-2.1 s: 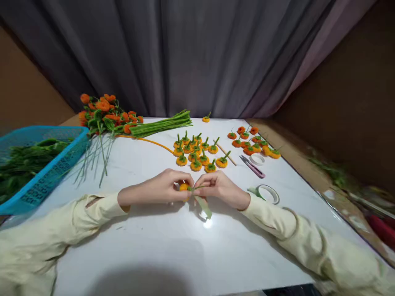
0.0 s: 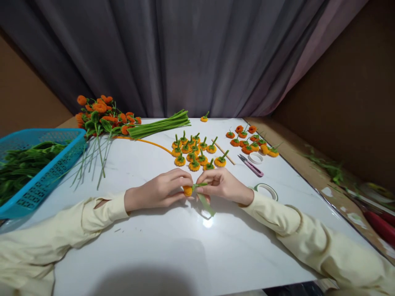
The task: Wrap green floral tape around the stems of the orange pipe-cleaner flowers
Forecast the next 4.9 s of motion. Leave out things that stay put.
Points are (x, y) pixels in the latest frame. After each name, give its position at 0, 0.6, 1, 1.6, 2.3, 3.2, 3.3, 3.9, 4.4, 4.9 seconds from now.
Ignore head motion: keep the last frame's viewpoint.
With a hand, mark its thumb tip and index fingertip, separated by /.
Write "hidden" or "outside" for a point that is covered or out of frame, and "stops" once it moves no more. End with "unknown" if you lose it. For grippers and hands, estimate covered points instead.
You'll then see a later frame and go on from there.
left hand: (187, 194)/(194, 189) (185, 190)/(193, 184) (185, 191)/(195, 188) (185, 192)/(194, 187) (185, 192)/(193, 188) (191, 185)/(189, 183) (192, 186)/(190, 183) (192, 186)/(190, 184) (191, 190)/(189, 187) (190, 184)/(189, 186)
right hand: (195, 192)/(199, 190) (193, 188)/(195, 187) (193, 190)/(196, 188) (193, 188)/(195, 190) (193, 187)/(194, 192) (193, 183)/(195, 179) (192, 183)/(194, 178) (192, 185)/(195, 181) (191, 190)/(197, 188) (191, 191)/(196, 191)

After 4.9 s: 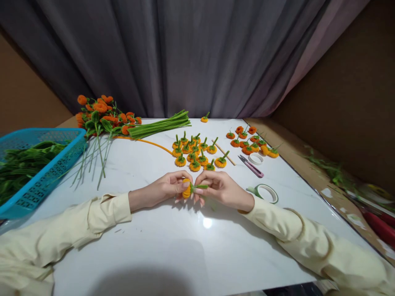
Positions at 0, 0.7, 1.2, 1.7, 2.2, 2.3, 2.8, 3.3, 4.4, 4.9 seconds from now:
orange pipe-cleaner flower with green stem: (188, 188) (187, 186) (187, 188) (187, 191) (187, 192) (186, 194) (184, 199) (186, 197) (181, 182) (184, 175)
strip of green floral tape: (209, 203) (205, 200) (204, 201) (206, 204) (208, 208) (207, 208) (210, 208) (212, 209) (207, 195) (209, 191)
left hand: (192, 185)/(191, 186) (191, 181)/(190, 182) (192, 183)/(190, 186) (195, 187)/(192, 191) (191, 196)/(194, 193) (190, 194)/(193, 198) (188, 199)/(191, 201) (191, 197)/(192, 196) (190, 169)/(192, 175) (193, 182)/(190, 175)
right hand: (193, 191)/(198, 191) (195, 187)/(197, 189) (194, 189)/(198, 189) (200, 197)/(194, 197) (193, 194)/(201, 199) (193, 195)/(201, 198) (200, 201)/(196, 206) (196, 199)/(204, 198) (198, 181)/(194, 181) (199, 179)/(192, 178)

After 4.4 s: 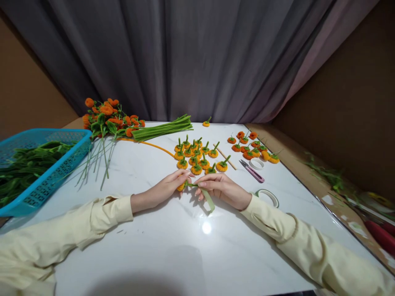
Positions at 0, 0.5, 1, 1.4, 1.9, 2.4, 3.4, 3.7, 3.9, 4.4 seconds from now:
orange pipe-cleaner flower with green stem: (183, 185) (186, 178) (188, 186) (189, 191) (189, 193) stops
left hand: (192, 172)/(194, 178) (195, 186)/(191, 178) (192, 193)/(191, 184) (192, 197)/(193, 188) (189, 198)/(194, 189) (186, 195)/(197, 188) (190, 197)/(199, 191) (187, 198)/(198, 194) (187, 196)/(198, 194) (187, 196)/(197, 190)
right hand: (200, 184)/(195, 184) (200, 182)/(194, 182) (196, 186)/(189, 170) (196, 185)/(197, 185) (195, 187)/(198, 192) stops

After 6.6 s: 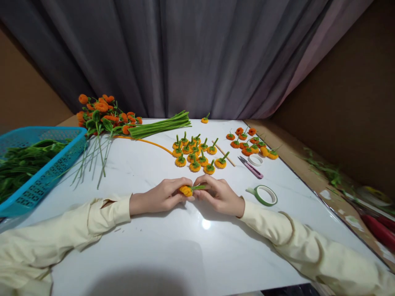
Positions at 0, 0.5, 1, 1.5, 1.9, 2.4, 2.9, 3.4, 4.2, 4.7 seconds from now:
orange pipe-cleaner flower with green stem: (187, 191) (187, 189) (187, 190) (187, 183) (181, 169) (179, 167) (180, 169) (182, 170) (183, 185) (184, 185)
strip of green floral tape: hidden hidden hidden (210, 198) (213, 191) (211, 184) (211, 184) (208, 185) (209, 193) (208, 195)
left hand: (187, 195)/(193, 191) (194, 197)/(191, 192) (194, 187)/(188, 195) (192, 182)/(188, 186) (183, 172)/(187, 166) (178, 164)/(181, 164) (179, 165)/(181, 165) (185, 168)/(183, 165) (188, 184)/(188, 184) (189, 178)/(188, 178)
right hand: (197, 191)/(196, 189) (199, 192)/(196, 196) (204, 197)/(196, 201) (196, 188)/(197, 189) (199, 182)/(194, 181) (200, 173)/(196, 172) (199, 175)/(196, 174) (198, 173)/(193, 172) (196, 183)/(192, 181) (198, 182)/(193, 181)

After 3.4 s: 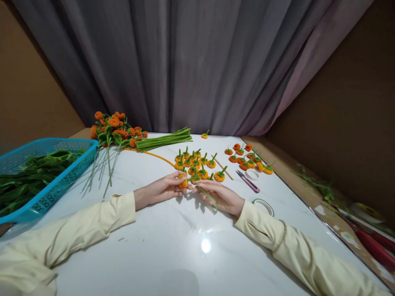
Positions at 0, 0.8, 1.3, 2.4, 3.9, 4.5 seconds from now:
orange pipe-cleaner flower with green stem: (184, 182) (185, 196) (186, 196) (188, 196) (189, 198) (189, 200)
strip of green floral tape: (207, 197) (208, 204) (208, 205) (207, 205) (209, 206) (206, 207)
left hand: (187, 180)/(185, 177) (190, 195)/(190, 195) (191, 189)/(189, 189) (192, 205)/(191, 193) stops
right hand: (199, 185)/(195, 183) (197, 194)/(193, 193) (199, 193)/(194, 192) (195, 194)/(194, 186) (195, 193)/(196, 192) (194, 195)/(194, 195)

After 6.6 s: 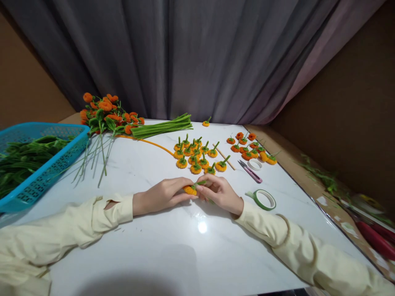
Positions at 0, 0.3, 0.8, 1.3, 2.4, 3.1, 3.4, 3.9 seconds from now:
left hand: (194, 197)/(194, 188) (195, 194)/(192, 189) (197, 184)/(194, 192) (196, 184)/(192, 193) (190, 202)/(193, 193) (193, 198)/(193, 194) stops
right hand: (196, 187)/(197, 187) (196, 188)/(197, 188) (198, 189)/(197, 187) (200, 191)/(196, 193) (197, 196)/(202, 196) (199, 194)/(199, 193) (198, 188)/(197, 191) (197, 191)/(197, 192)

